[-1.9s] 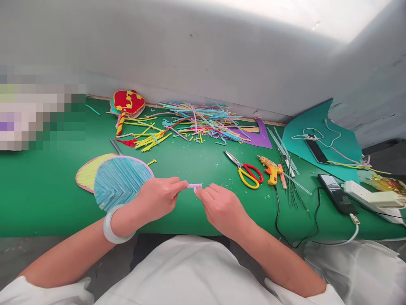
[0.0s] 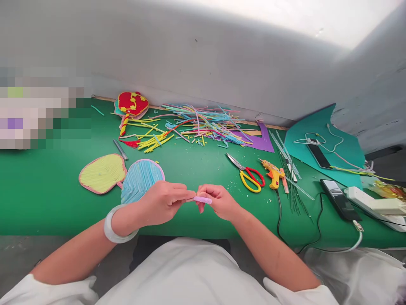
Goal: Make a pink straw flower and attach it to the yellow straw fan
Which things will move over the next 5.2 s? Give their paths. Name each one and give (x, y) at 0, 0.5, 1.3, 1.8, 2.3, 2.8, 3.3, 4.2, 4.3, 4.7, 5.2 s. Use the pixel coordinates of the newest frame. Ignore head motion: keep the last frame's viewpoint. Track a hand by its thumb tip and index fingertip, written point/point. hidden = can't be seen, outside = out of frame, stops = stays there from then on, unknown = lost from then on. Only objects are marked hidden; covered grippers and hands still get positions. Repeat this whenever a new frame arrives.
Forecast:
round blue and yellow fan with pink handle: (142, 181) (133, 192) (140, 193) (133, 187) (123, 183) (121, 180) (122, 173) (196, 123) (212, 115) (202, 126) (201, 147)
left hand: (184, 194)/(197, 200) (186, 188)/(192, 191) (195, 193)/(200, 199) (183, 194)/(195, 195) (191, 202)/(199, 196) (192, 208)/(198, 201) (188, 217)/(201, 222) (197, 205)/(210, 202) (192, 176)/(197, 177) (199, 155)/(201, 163) (199, 162)/(200, 165)
right hand: (198, 193)/(198, 204) (202, 186)/(194, 190) (206, 193)/(199, 191) (205, 195)/(203, 196) (204, 199)/(204, 205) (203, 204)/(206, 217) (202, 217)/(205, 234) (217, 187)/(211, 198) (216, 183)/(210, 193) (221, 158)/(202, 160) (211, 159)/(207, 157)

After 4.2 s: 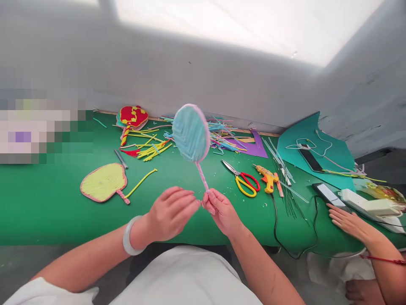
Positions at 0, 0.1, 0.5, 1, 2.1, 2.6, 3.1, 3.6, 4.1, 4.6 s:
round blue and yellow fan with pink handle: (191, 133) (205, 125) (197, 135) (197, 155) (192, 165) (190, 169) (194, 183) (193, 185) (195, 181) (198, 173)
left hand: (192, 206)/(204, 204) (188, 181)/(193, 181) (194, 162)/(196, 169) (195, 168)/(196, 171) (181, 158)/(186, 162) (178, 156)/(182, 158) (186, 161)/(191, 169) (187, 162)/(191, 171) (184, 160)/(189, 172) (188, 163)/(191, 170)
right hand: (211, 191)/(207, 202) (210, 187)/(206, 197) (214, 164)/(198, 166) (207, 165)/(203, 163) (202, 169)/(199, 168) (201, 170)/(197, 170) (201, 169)/(199, 171) (200, 169)/(198, 171) (203, 167)/(201, 168) (209, 162)/(208, 163)

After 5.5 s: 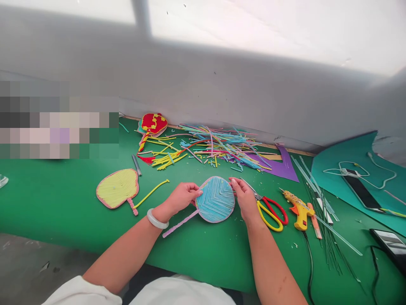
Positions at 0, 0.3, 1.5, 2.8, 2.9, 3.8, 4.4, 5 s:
round blue and yellow fan with pink handle: (215, 199) (218, 216) (218, 216) (210, 194) (210, 194) (210, 196) (209, 190) (207, 192)
left hand: (207, 192)/(201, 196) (211, 203)/(203, 206) (211, 206)/(199, 209) (201, 183)/(197, 188) (201, 183)/(198, 188) (201, 185)/(196, 190) (198, 181)/(197, 183) (188, 179)/(185, 166)
right hand: (231, 180)/(229, 180) (218, 191)/(215, 191) (218, 190)/(217, 195) (225, 184)/(222, 183) (224, 185)/(221, 184) (225, 184)/(223, 182) (225, 185)/(225, 178) (234, 182)/(232, 177)

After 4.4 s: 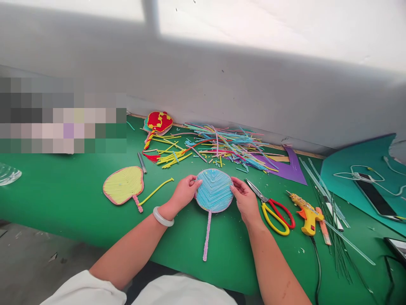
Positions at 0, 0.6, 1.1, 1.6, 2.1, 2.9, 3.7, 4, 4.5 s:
round blue and yellow fan with pink handle: (214, 190) (212, 192) (214, 191) (213, 191) (217, 192) (218, 178) (213, 182) (214, 181) (221, 170)
left hand: (203, 180)/(202, 182) (192, 178)/(190, 165) (216, 202)/(218, 185) (195, 182)/(197, 178) (213, 197)/(210, 179) (211, 184)/(214, 182) (189, 167)/(197, 164) (197, 170)/(204, 169) (219, 199)/(217, 197)
right hand: (230, 185)/(231, 178) (239, 183)/(237, 178) (245, 181)/(243, 176) (235, 188)/(235, 182) (232, 183)/(230, 182) (233, 185)/(225, 181) (227, 187)/(222, 182) (227, 186)/(224, 180) (236, 180)/(229, 174)

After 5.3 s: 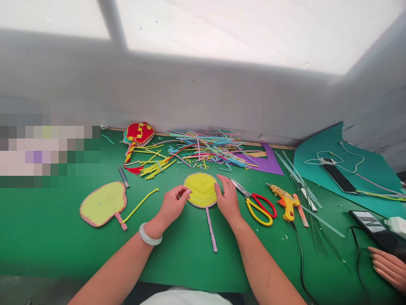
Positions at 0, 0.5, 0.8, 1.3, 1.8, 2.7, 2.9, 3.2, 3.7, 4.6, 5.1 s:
red fan with yellow flowers: (140, 132) (140, 132) (140, 132) (140, 132) (140, 132) (140, 132) (140, 132) (139, 134) (153, 135) (207, 173) (201, 175)
left hand: (192, 191)/(194, 196) (196, 205)/(198, 190) (196, 206)/(198, 190) (196, 206)/(199, 190) (196, 206)/(199, 190) (141, 163)/(140, 167) (132, 155)/(128, 152) (134, 155)/(131, 152) (140, 163)/(140, 166) (203, 199)/(203, 197) (202, 204)/(203, 201)
right hand: (215, 184)/(216, 177) (202, 192)/(204, 176) (198, 198)/(199, 184) (198, 198)/(199, 184) unknown

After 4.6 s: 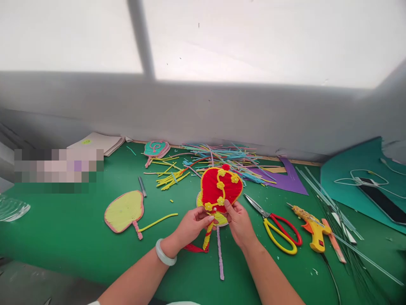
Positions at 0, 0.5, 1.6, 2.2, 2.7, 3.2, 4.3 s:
red fan with yellow flowers: (221, 188) (216, 190) (216, 190) (216, 190) (222, 188) (224, 190) (170, 166)
left hand: (217, 215)/(218, 213) (217, 221)/(217, 217) (218, 221)/(217, 219) (217, 219)/(218, 220) (218, 222)/(211, 222) (221, 227)/(210, 225) (154, 164)/(152, 163)
right hand: (224, 200)/(221, 197) (223, 204)/(218, 200) (223, 205)/(218, 199) (224, 202)/(219, 199) (248, 193)/(228, 187) (234, 196)/(230, 189) (164, 182)/(166, 183)

